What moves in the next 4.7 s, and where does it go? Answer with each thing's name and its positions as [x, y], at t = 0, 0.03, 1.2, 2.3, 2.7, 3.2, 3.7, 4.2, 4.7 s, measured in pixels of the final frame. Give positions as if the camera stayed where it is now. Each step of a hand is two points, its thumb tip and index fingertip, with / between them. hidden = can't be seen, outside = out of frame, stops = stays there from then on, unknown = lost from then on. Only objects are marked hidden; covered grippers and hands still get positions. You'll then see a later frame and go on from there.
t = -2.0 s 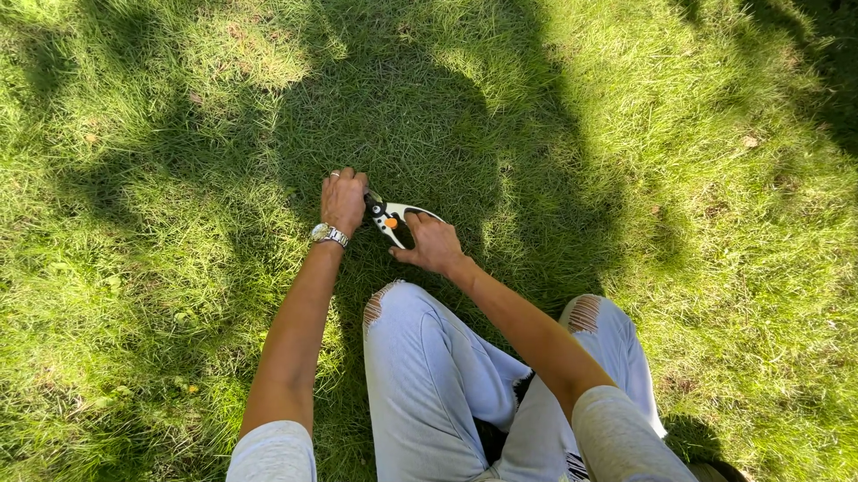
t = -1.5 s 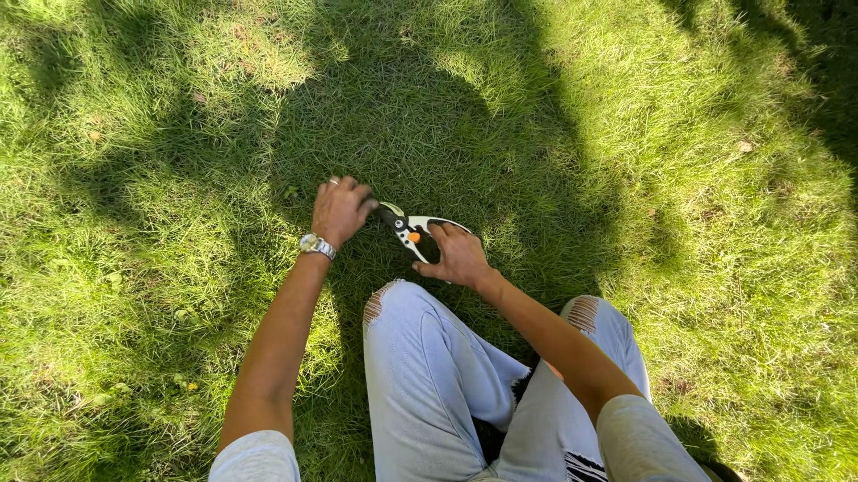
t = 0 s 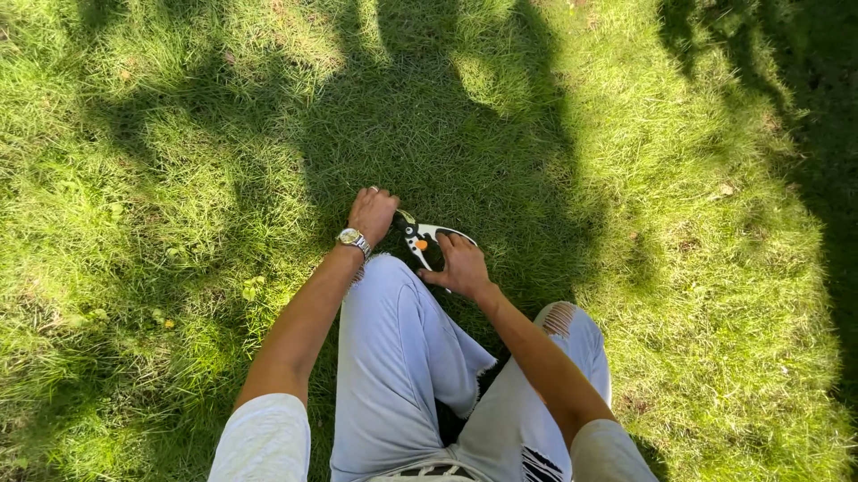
white and black pruning shears: [424, 245] [422, 244] [434, 255] [421, 247] [454, 270] [438, 251] [453, 262] [463, 262] [444, 259]
left hand: [386, 208]/[389, 211] [385, 208]/[390, 210] [399, 214]/[401, 215] [395, 214]/[398, 211] [423, 231]/[412, 215] [412, 216]/[418, 213] [399, 196]/[399, 188] [421, 242]/[420, 219] [406, 220]/[411, 219]
right hand: [420, 275]/[441, 235] [420, 273]/[440, 236] [431, 284]/[451, 242] [421, 275]/[434, 249] [449, 301]/[474, 262] [431, 280]/[454, 244] [445, 292]/[472, 255] [454, 290]/[483, 253] [438, 289]/[462, 249]

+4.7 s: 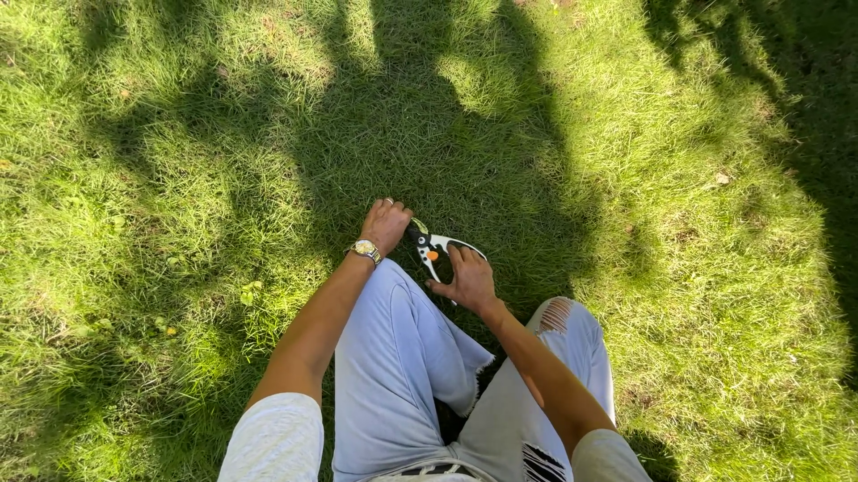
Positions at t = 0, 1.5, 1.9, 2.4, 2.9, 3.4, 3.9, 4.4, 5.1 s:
white and black pruning shears: [434, 256] [439, 257] [428, 253] [407, 240] [416, 245] [407, 234] [425, 239] [403, 237] [392, 231]
left hand: [396, 219]/[402, 218] [368, 199]/[374, 184] [371, 221]/[381, 214] [371, 215]/[379, 213] [363, 213]/[375, 210] [363, 207]/[371, 209] [382, 233]/[382, 204] [358, 210]/[370, 210] [356, 209]/[365, 210]
right hand: [428, 285]/[451, 245] [432, 289]/[455, 247] [426, 283]/[444, 239] [411, 267]/[419, 239] [419, 273]/[432, 236] [409, 261]/[418, 233] [427, 267]/[440, 225] [406, 265]/[419, 221] [395, 258]/[406, 225]

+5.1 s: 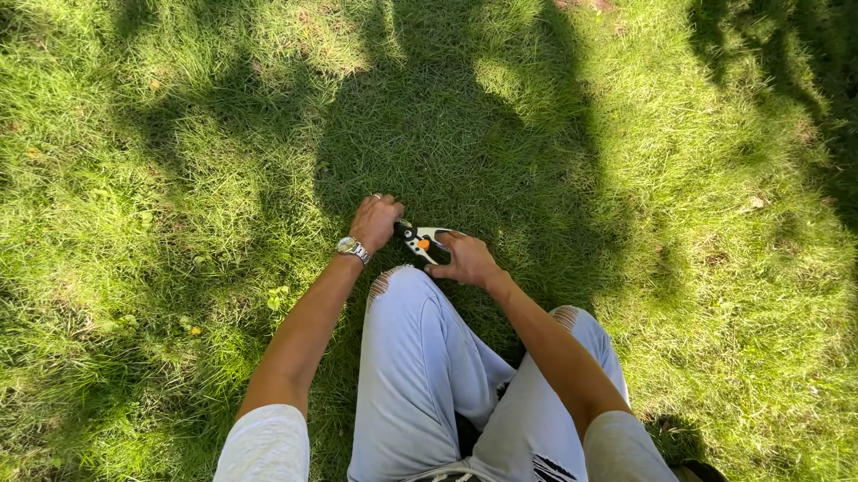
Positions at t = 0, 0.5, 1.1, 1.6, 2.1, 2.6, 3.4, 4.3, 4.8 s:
white and black pruning shears: [425, 244] [430, 247] [438, 242] [448, 256] [437, 255] [429, 251] [445, 252] [452, 250] [425, 240]
left hand: [387, 217]/[396, 218] [387, 214]/[395, 216] [364, 196]/[376, 188] [391, 232]/[397, 228] [388, 225]/[396, 219] [387, 225]/[393, 226] [396, 232]/[400, 211] [402, 212]/[399, 201] [392, 209]/[395, 205]
right hand: [427, 272]/[439, 237] [432, 276]/[445, 236] [440, 271]/[451, 234] [453, 288]/[460, 239] [443, 281]/[449, 249] [433, 282]/[443, 237] [448, 285]/[461, 237] [452, 279]/[468, 236] [426, 270]/[442, 226]

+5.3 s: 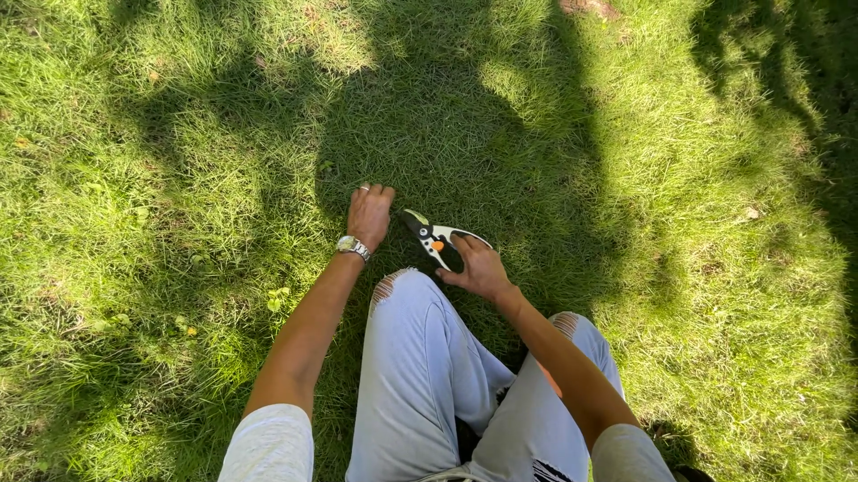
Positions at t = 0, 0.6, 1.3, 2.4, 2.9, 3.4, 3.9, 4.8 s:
white and black pruning shears: [438, 246] [428, 231] [457, 245] [461, 251] [441, 234] [449, 253] [448, 232] [467, 229]
left hand: [376, 203]/[386, 196] [383, 201]/[390, 195] [419, 212]/[422, 181] [419, 218]/[414, 205] [404, 202]/[408, 198] [417, 212]/[418, 196] [414, 190]/[417, 189] [443, 193]/[445, 192]
right hand: [437, 273]/[455, 236] [427, 259]/[438, 235] [449, 273]/[477, 235] [453, 280]/[479, 241] [437, 262]/[455, 231] [443, 281]/[467, 242] [445, 259]/[460, 234] [458, 255]/[475, 233]

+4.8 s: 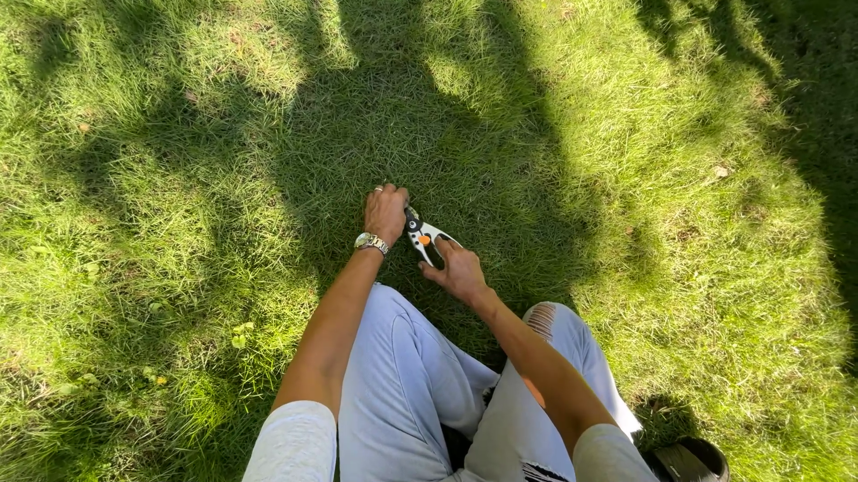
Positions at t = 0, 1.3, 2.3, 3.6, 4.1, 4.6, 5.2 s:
left hand: [400, 205]/[402, 204] [390, 191]/[396, 183] [394, 185]/[400, 174] [395, 194]/[389, 179] [385, 195]/[389, 190] [381, 192]/[385, 190] [352, 189]/[365, 171]
right hand: [421, 268]/[436, 242] [420, 263]/[431, 247] [433, 265]/[455, 229] [436, 263]/[456, 229] [414, 255]/[432, 222] [416, 259]/[435, 225] [420, 258]/[435, 240]

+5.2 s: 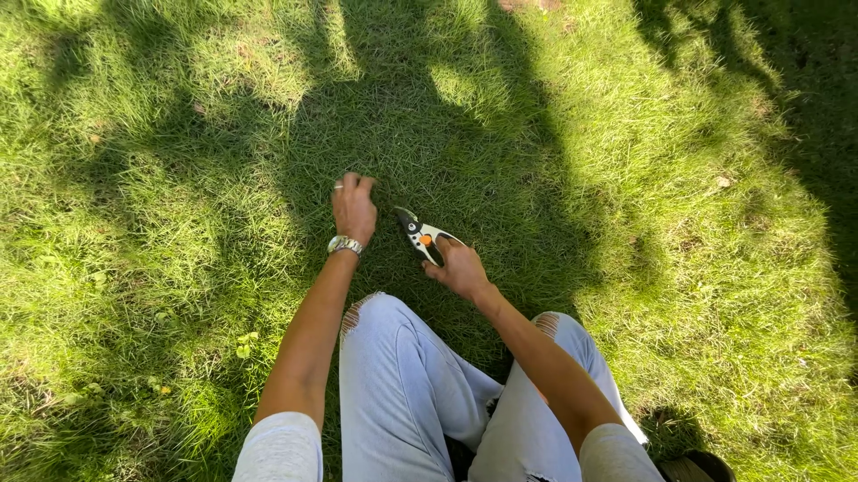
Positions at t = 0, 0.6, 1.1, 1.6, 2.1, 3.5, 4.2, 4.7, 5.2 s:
white and black pruning shears: [426, 240] [424, 268] [443, 279] [460, 257] [467, 253] [450, 244] [444, 260] [454, 264] [498, 270]
left hand: [358, 198]/[372, 181] [415, 228]/[410, 223] [389, 219]/[384, 209] [430, 214]/[428, 198] [427, 204]/[429, 203] [407, 228]/[412, 221] [405, 226]/[410, 222] [391, 218]/[393, 211] [464, 277]/[466, 274]
right hand: [425, 267]/[440, 250] [411, 319]/[451, 252] [444, 322]/[467, 274] [449, 293]/[480, 261] [463, 287]/[483, 255] [450, 278]/[467, 245] [444, 298]/[464, 249] [457, 299]/[475, 257] [491, 307]/[518, 263]

